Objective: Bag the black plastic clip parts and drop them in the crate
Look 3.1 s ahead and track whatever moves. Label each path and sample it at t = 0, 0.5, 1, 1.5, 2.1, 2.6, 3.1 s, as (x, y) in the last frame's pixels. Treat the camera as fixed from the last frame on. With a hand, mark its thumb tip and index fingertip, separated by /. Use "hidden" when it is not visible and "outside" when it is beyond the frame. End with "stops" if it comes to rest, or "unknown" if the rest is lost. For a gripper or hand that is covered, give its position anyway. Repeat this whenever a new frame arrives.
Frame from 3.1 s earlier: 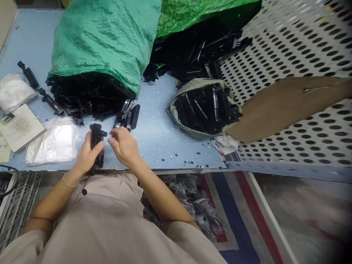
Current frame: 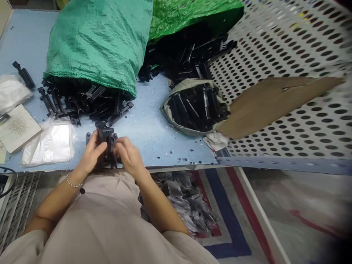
stack of black plastic clips: (106, 143) (88, 145) (87, 149) hidden hidden hidden hidden
bundle of black plastic clips: (120, 114) (120, 114) (118, 115) (123, 144) (92, 144) (74, 180) (66, 136)
left hand: (105, 141)/(106, 131) (89, 135)/(95, 139) (83, 140)/(82, 132) (104, 139)/(112, 136) (97, 138)/(98, 140) (82, 159)/(90, 172) (57, 145)/(56, 147)
right hand: (115, 144)/(113, 143) (94, 167)/(96, 165) (116, 113)/(117, 115) (128, 144)/(130, 136) (101, 151)/(103, 152) (98, 165)/(90, 158) (78, 145)/(75, 145)

